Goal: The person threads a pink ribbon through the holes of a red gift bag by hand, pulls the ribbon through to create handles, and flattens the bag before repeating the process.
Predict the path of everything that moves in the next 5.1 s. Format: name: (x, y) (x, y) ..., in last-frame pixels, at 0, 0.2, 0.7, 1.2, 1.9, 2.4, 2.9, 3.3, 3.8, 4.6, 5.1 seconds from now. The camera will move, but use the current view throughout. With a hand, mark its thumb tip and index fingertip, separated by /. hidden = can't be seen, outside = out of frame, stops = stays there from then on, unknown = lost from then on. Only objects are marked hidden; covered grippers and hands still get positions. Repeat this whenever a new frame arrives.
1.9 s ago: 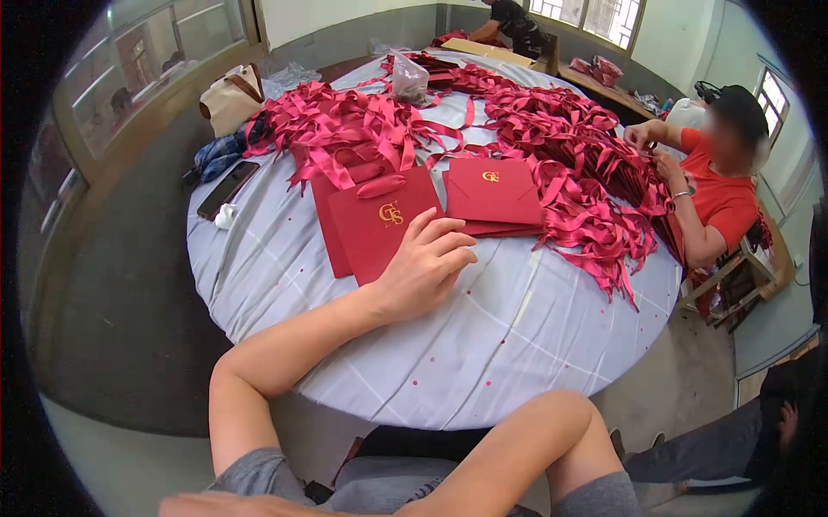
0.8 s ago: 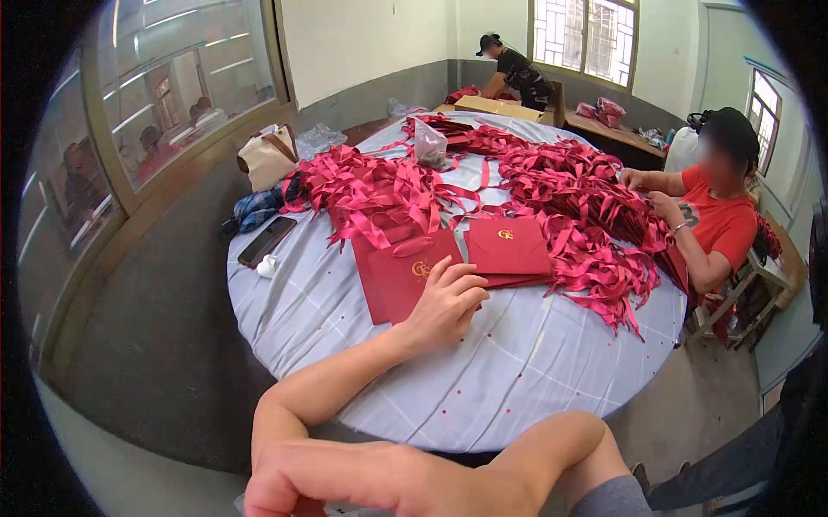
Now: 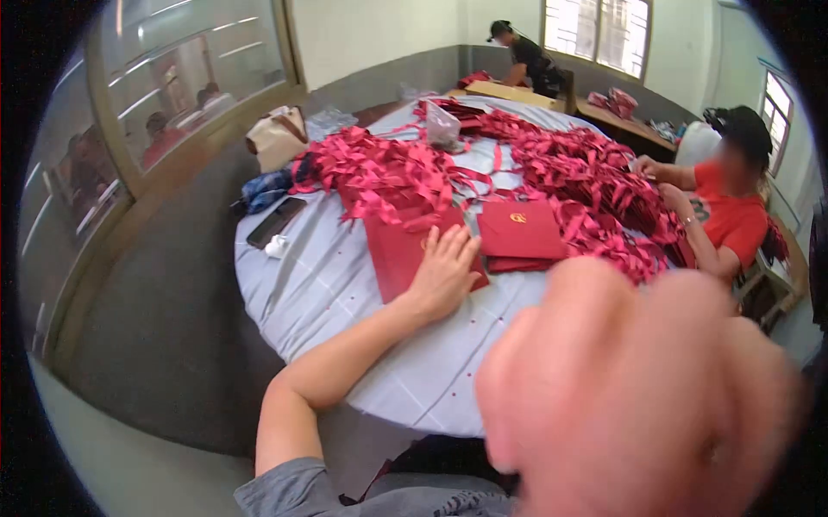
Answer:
red gift bag with gold logo: (521, 229) (521, 229) (521, 229) (521, 229) (524, 226) (524, 234) (532, 259) (544, 264) (586, 287) (550, 284) (525, 284)
pink satin ribbon: hidden hidden hidden hidden hidden hidden hidden hidden (618, 240) (635, 229) (549, 258)
left hand: (476, 275)/(474, 238) (472, 270)/(472, 238) (459, 250)/(459, 224) (483, 231)/(489, 214) (505, 210)/(508, 198) (514, 219)/(504, 196) (517, 222)/(521, 208) (531, 237)/(530, 214) (547, 260)/(561, 250) (526, 276)/(537, 264) (504, 270)/(513, 251)

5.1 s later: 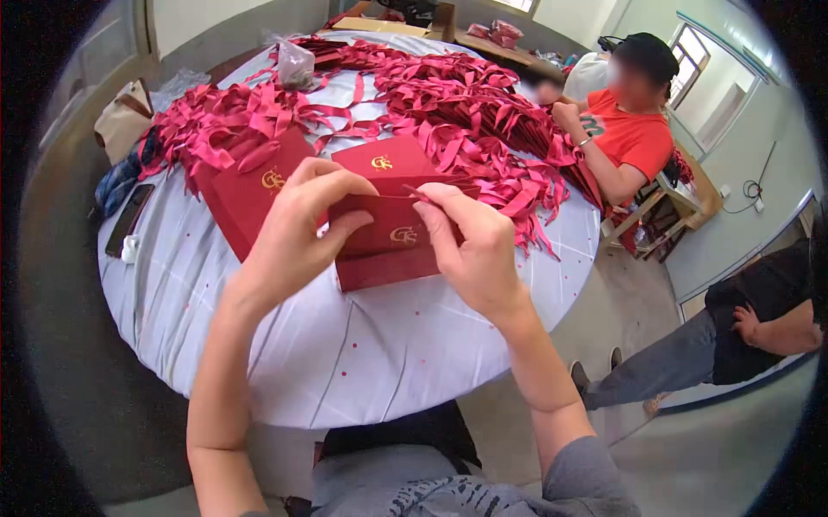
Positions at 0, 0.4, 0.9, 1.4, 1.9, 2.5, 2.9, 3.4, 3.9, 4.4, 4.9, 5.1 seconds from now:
red gift bag with gold logo: (392, 237) (395, 232) (407, 263) (412, 270) (411, 270) (425, 265) (447, 254) (427, 283) (442, 286) (458, 281) (440, 267) (410, 260)
pink satin ribbon: (420, 196) (429, 199) (433, 241) (421, 256) (423, 259) (428, 289) (436, 286) (454, 314) (454, 330) (435, 269) (420, 263) (403, 250)
left hand: (362, 221)/(370, 194) (349, 198)/(357, 185) (359, 209)/(375, 205) (368, 217)/(385, 206) (368, 221)/(386, 210) (386, 255)/(404, 232) (394, 276)/(417, 249) (399, 268)/(412, 241) (412, 280)/(429, 262) (407, 280)/(423, 267) (402, 262)/(412, 246) (377, 233)/(383, 218)
right hand: (421, 208)/(424, 194) (434, 202)/(432, 200) (407, 227)/(416, 235) (393, 242)/(411, 254) (400, 242)/(415, 255) (407, 265)/(421, 277) (412, 259)/(422, 271) (435, 237)/(445, 231) (441, 253)/(441, 254) (425, 188)/(420, 190) (452, 121)/(456, 118) (406, 268)/(425, 254)

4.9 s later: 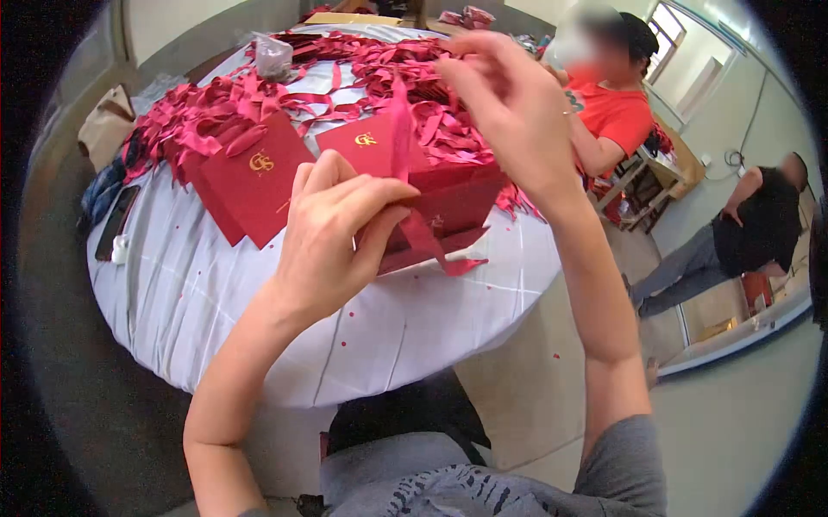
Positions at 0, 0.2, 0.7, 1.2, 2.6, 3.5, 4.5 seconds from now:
red gift bag with gold logo: (433, 217) (403, 214) (405, 201) (407, 201) (414, 228) (418, 232) (428, 239)
pink satin ribbon: (414, 213) (396, 204) (426, 223) (472, 229) (405, 222) (418, 227) (435, 231)
left hand: (396, 215)/(405, 197) (370, 191)/(374, 174) (370, 175)/(362, 170) (393, 169)/(400, 149) (425, 181)/(438, 174) (431, 193)/(440, 178) (435, 186)/(443, 178)
right hand: (436, 76)/(439, 76) (400, 221)/(417, 207) (507, 268)/(501, 263) (550, 262)/(565, 249) (456, 210)/(456, 222) (458, 209)/(466, 214) (488, 211)/(492, 216)

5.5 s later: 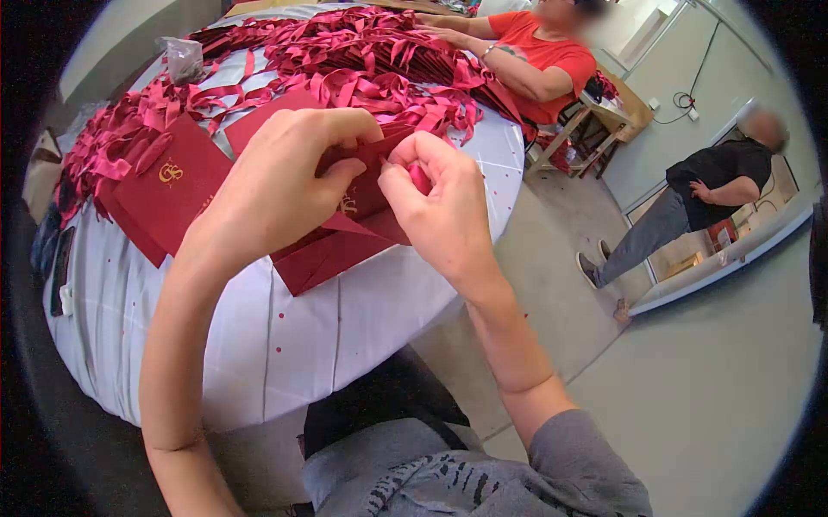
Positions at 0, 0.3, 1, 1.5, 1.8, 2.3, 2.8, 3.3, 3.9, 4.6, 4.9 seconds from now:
red gift bag with gold logo: (347, 217) (347, 215) (372, 208) (376, 209) (387, 205) (390, 202) (361, 203) (330, 254) (322, 272) (329, 284) (327, 291)
pink satin ribbon: (360, 227) (408, 178) (414, 232) (402, 187) (426, 107) (401, 121) (345, 158) (309, 199) (302, 211) (305, 228) (307, 234)
left hand: (350, 168)/(364, 142) (347, 165)/(363, 140) (365, 184)/(383, 143) (366, 181)/(381, 150) (368, 178)/(384, 157) (391, 182)/(384, 161) (310, 153)/(353, 116) (277, 177)/(289, 206) (270, 183)/(276, 200) (277, 217)/(269, 197) (379, 322)/(357, 238)
right hand: (389, 168)/(396, 171) (383, 161)/(393, 156) (403, 161)/(418, 163) (386, 129)/(379, 136) (449, 28)/(433, 32) (409, 130)/(373, 130) (375, 96)/(372, 116) (327, 144)/(324, 163) (317, 164)/(318, 180) (329, 188)/(333, 176) (335, 191)/(341, 168)

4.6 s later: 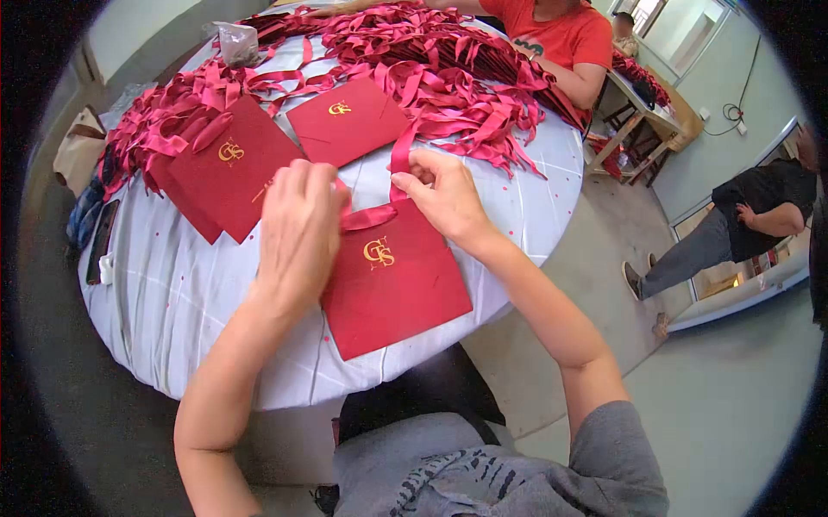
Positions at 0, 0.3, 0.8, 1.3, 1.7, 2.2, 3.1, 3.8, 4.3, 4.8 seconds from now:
red gift bag with gold logo: (392, 274) (391, 281) (389, 283) (386, 280) (386, 282) (394, 280) (386, 237) (376, 237) (373, 227) (378, 229)
pink satin ribbon: (371, 217) (370, 223) (356, 229) (342, 231) (343, 232) (343, 232) (301, 168) (408, 149) (314, 152) hidden
pink satin ribbon: hidden hidden hidden hidden hidden hidden (459, 118) (462, 84) (461, 17) (394, 199)
left hand: (345, 204)/(338, 183) (440, 315)/(424, 231) (443, 323)/(426, 235) (441, 322)/(421, 239) (442, 321)/(421, 229) (447, 324)/(421, 208) (326, 186)/(312, 178) (322, 202)/(324, 182) (312, 188)/(309, 161) (331, 201)/(331, 172)
right hand: (397, 179)/(401, 167) (402, 182)/(408, 160) (363, 177)/(375, 165) (327, 195)/(333, 185) (368, 151)/(385, 148) (431, 200)/(428, 190) (471, 108)/(466, 103) (461, 85)/(470, 80) (470, 45)/(498, 28) (389, 205)/(391, 193)

